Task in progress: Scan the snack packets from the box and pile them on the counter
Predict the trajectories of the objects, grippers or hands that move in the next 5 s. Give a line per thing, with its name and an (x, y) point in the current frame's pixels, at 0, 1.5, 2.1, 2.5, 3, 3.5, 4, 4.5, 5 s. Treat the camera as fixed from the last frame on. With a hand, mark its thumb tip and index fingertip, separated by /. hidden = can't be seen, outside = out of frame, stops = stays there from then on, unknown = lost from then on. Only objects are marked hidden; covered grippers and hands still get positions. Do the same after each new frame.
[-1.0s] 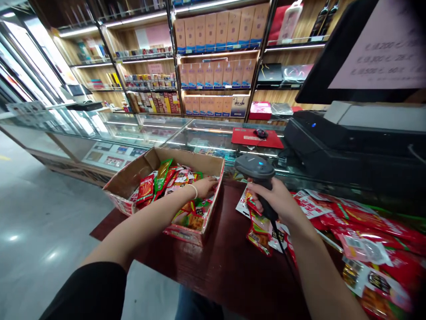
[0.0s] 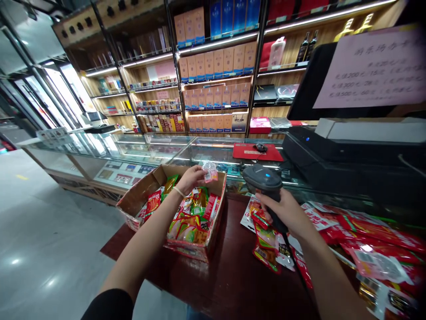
black handheld barcode scanner: (267, 188) (414, 284) outside (359, 260) (232, 204) (224, 190) (251, 191) (345, 228) outside
small clear and orange snack packet: (210, 172) (284, 194) (321, 235) hidden hidden hidden hidden hidden hidden
large green snack packet: (170, 185) (170, 185) (170, 185) (170, 185) (170, 185) (173, 186) (174, 177) (254, 192) (288, 213)
left hand: (209, 172)/(204, 171) (282, 196)/(278, 194) (315, 235)/(321, 227) (270, 209)/(270, 202) (166, 183)/(167, 181) (177, 194)/(172, 190) (172, 174)/(174, 172) (246, 199)/(246, 187) (273, 216)/(276, 205)
right hand: (255, 193)/(260, 196) (391, 288)/(396, 291) outside (339, 266)/(348, 277) (222, 210)/(231, 211) (214, 197)/(223, 200) (240, 198)/(244, 200) (327, 233)/(334, 237) (412, 282)/(415, 283)

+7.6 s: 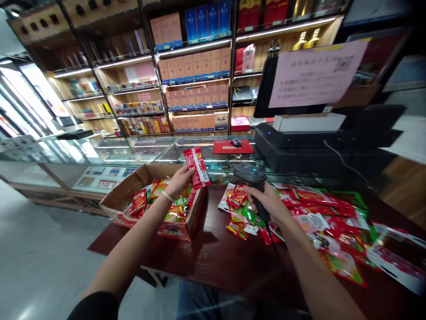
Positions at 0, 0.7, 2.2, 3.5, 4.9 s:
black handheld barcode scanner: (254, 182) (286, 199) (294, 197) (194, 188) (283, 191)
long red snack packet: (196, 166) (231, 188) (250, 212) stops
long red snack packet: (138, 202) (138, 202) (138, 202) hidden (231, 180)
left hand: (198, 168)/(197, 169) (237, 190)/(233, 190) (248, 195)/(247, 191) (148, 206)/(144, 204) (240, 190)/(235, 188)
right hand: (244, 186)/(251, 190) (279, 201)/(284, 202) (284, 200)/(290, 209) (184, 195)/(193, 193) (275, 194)/(279, 202)

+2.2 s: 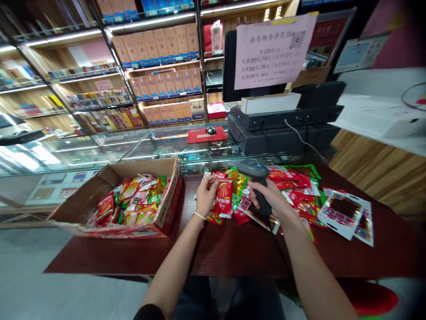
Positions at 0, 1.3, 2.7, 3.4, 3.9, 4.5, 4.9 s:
black handheld barcode scanner: (256, 179) (154, 185) (248, 174) (236, 186) (288, 172) (301, 171) (258, 171)
long red snack packet: (105, 207) hidden (201, 170) (195, 180) (233, 175) (257, 174) hidden
left hand: (218, 182)/(217, 178) (116, 210)/(112, 209) (210, 179)/(207, 177) (203, 184)/(201, 182) (226, 179)/(229, 175) (249, 182)/(254, 175) (203, 181)/(207, 176)
right hand: (247, 183)/(254, 190) (142, 195)/(155, 190) (240, 177)/(244, 185) (231, 191)/(238, 192) (279, 172)/(285, 175) (292, 170)/(294, 180) (249, 173)/(254, 183)

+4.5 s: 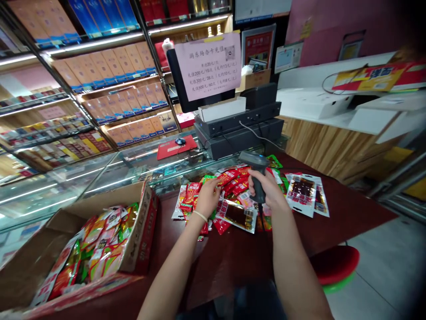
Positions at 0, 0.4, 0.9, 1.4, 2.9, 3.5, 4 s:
black handheld barcode scanner: (256, 169) (217, 180) (162, 205) (162, 206) (208, 197) (225, 184) (271, 167)
long red snack packet: (136, 224) (136, 224) (136, 224) (136, 224) (168, 199) (176, 196) (227, 178)
left hand: (219, 188)/(223, 180) (167, 203)/(172, 196) (124, 220)/(129, 215) (143, 226)/(137, 227) (178, 200)/(176, 201) (183, 201)/(180, 201) (224, 197)/(226, 192)
right hand: (249, 170)/(254, 178) (210, 184)/(218, 193) (153, 212)/(166, 218) (153, 213)/(166, 214) (203, 203)/(207, 197) (219, 187)/(225, 185) (262, 168)/(267, 170)

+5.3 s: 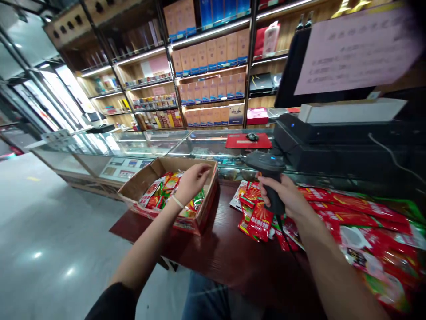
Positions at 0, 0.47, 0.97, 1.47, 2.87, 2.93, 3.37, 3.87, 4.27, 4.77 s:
black handheld barcode scanner: (268, 173) (236, 173) (239, 173) (260, 167) (284, 204) (285, 204) (311, 199) (359, 198) (346, 195) (273, 174)
small red and orange snack packet: hidden hidden (172, 177) hidden (242, 189) (242, 189) (246, 185) (285, 198) (265, 195) (265, 195)
left hand: (208, 172)/(211, 169) (179, 175)/(175, 171) (173, 182)/(171, 181) unknown
right hand: (258, 178)/(258, 179) (227, 178)/(229, 180) (229, 178)/(231, 180) (249, 173)/(249, 174) (278, 209)/(283, 214) (278, 210)/(284, 215) (301, 202)/(307, 211) (346, 197)/(347, 209) (332, 196)/(336, 209) (261, 178)/(264, 184)

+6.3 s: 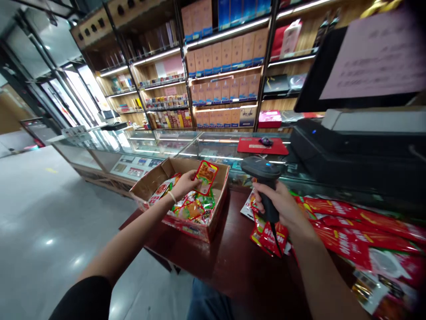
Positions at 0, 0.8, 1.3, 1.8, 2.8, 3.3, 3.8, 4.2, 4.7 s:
black handheld barcode scanner: (264, 179) (293, 178) (313, 177) (386, 183) (349, 173) (256, 180) (255, 179) (258, 178) (261, 179)
small red and orange snack packet: (205, 177) (247, 169) (253, 176) (294, 195) hidden hidden hidden hidden hidden
small clear and orange snack packet: hidden hidden hidden hidden hidden hidden hidden (199, 181) (200, 167)
left hand: (204, 181)/(204, 176) (249, 172)/(243, 170) (251, 178)/(249, 176) (281, 192)/(284, 193) (223, 164)/(222, 162) (195, 173)/(193, 171) (199, 191)/(198, 182) (197, 182)/(197, 182) (200, 169)/(196, 169)
right hand: (253, 184)/(256, 186) (286, 183)/(291, 181) (302, 181)/(309, 183) (368, 182)/(373, 186) (327, 176)/(328, 178) (246, 185)/(252, 190) (243, 185)/(248, 188) (247, 185)/(253, 188) (249, 184)/(257, 185)

